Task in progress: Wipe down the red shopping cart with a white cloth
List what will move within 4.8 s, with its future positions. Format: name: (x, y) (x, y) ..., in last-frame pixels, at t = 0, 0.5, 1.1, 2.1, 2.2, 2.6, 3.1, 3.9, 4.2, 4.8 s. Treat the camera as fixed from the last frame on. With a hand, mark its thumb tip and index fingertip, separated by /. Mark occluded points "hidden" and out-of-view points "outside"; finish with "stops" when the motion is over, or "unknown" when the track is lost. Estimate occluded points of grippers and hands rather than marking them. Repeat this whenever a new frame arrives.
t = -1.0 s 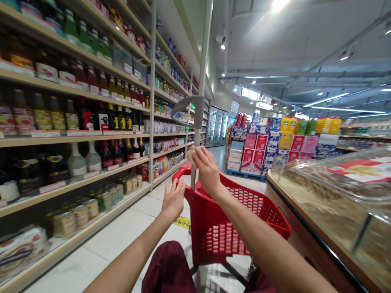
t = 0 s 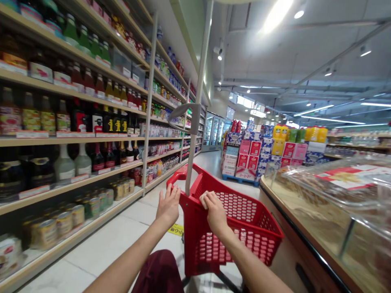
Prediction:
red shopping cart: (224, 214) (221, 220) (220, 216) (221, 218) (221, 217) (221, 219) (221, 208) (222, 209) (222, 214) (208, 213)
white cloth: (203, 199) (239, 217) (251, 220) (248, 218) (243, 217) (250, 220) (209, 201) (230, 196) (239, 200) (234, 193)
left hand: (173, 207)/(180, 191) (175, 206)/(179, 190) (177, 206)/(180, 189) (180, 203)/(180, 189) (179, 204)/(180, 189) (181, 200)/(182, 188) (187, 202)/(189, 198) (220, 216)/(225, 207) (224, 217)/(224, 198) (240, 213)/(241, 195)
right hand: (207, 207)/(199, 198) (240, 222)/(232, 215) (257, 230)/(247, 218) (252, 230)/(243, 215) (247, 231)/(238, 215) (255, 234)/(246, 216) (211, 215)/(205, 200) (234, 208)/(225, 198) (248, 208)/(238, 199) (242, 196)/(239, 182)

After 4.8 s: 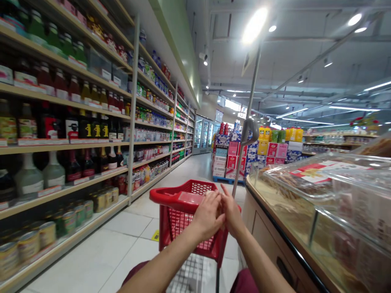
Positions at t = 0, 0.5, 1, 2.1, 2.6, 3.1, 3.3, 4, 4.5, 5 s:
red shopping cart: (189, 218) (185, 222) (189, 224) (192, 226) (194, 223) (193, 221) (192, 223) (195, 223) stops
white cloth: (215, 195) (204, 197) (195, 197) (204, 204) (202, 204) (180, 198) (180, 198) (179, 199) (200, 205) (206, 204)
left hand: (221, 215)/(222, 197) (202, 204)/(206, 196) (190, 205)/(194, 200) (203, 210)/(207, 198) (194, 209)/(203, 199) (173, 207)/(181, 198) (171, 206)/(180, 198) (169, 204)/(176, 196) (189, 212)/(198, 202) (196, 212)/(205, 203)
right hand: (223, 198)/(220, 184) (216, 204)/(215, 192) (214, 206)/(215, 193) (220, 209)/(219, 198) (224, 210)/(223, 199) (225, 211)/(224, 200) (226, 212)/(225, 201) stops

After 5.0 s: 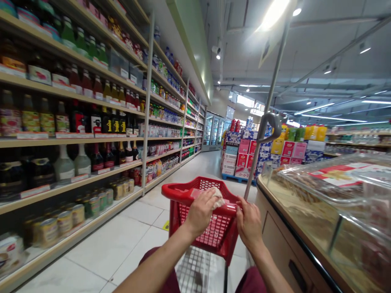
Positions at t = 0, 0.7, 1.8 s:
white cloth: (217, 198) (195, 188) (214, 196)
left hand: (207, 204)/(216, 196) (194, 195)/(201, 186) (204, 202)/(211, 194)

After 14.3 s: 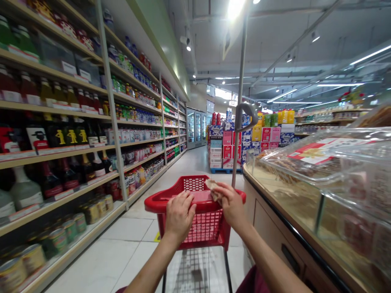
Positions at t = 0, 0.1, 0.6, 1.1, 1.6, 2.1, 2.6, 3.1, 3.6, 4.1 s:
white cloth: (213, 189) (218, 193) (227, 194) (214, 190) (221, 189) (221, 188) (236, 186) (229, 188) (212, 189) (199, 190)
left hand: (194, 205)/(195, 196) (194, 205)/(195, 196) (193, 204)/(194, 196) (196, 202)/(197, 193) (196, 202)/(197, 193) (195, 204)/(196, 193) (196, 204)/(197, 194) (195, 205)/(196, 195) (197, 205)/(199, 193) (198, 197)/(199, 191)
right hand: (226, 194)/(217, 188) (221, 199)/(214, 192) (233, 205)/(228, 195) (224, 198)/(217, 189) (226, 197)/(221, 189) (223, 198)/(218, 190) (233, 195)/(227, 187) (227, 197)/(221, 188) (216, 192)/(212, 185) (222, 189)/(222, 178)

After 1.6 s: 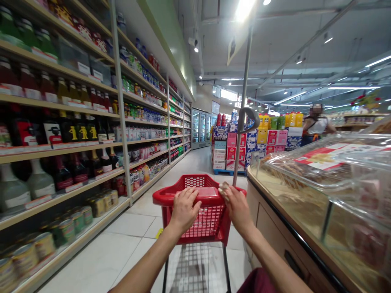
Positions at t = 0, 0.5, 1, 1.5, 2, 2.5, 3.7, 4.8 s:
white cloth: (224, 190) (224, 189) (239, 187) (232, 189) (215, 189) (202, 189) (196, 189) (205, 195)
right hand: (229, 198)/(224, 189) (226, 198)/(221, 190) (236, 196)/(230, 188) (230, 197)/(224, 188) (220, 192)/(215, 185) (225, 190)/(225, 179) (223, 195)/(225, 181) (222, 199)/(221, 186)

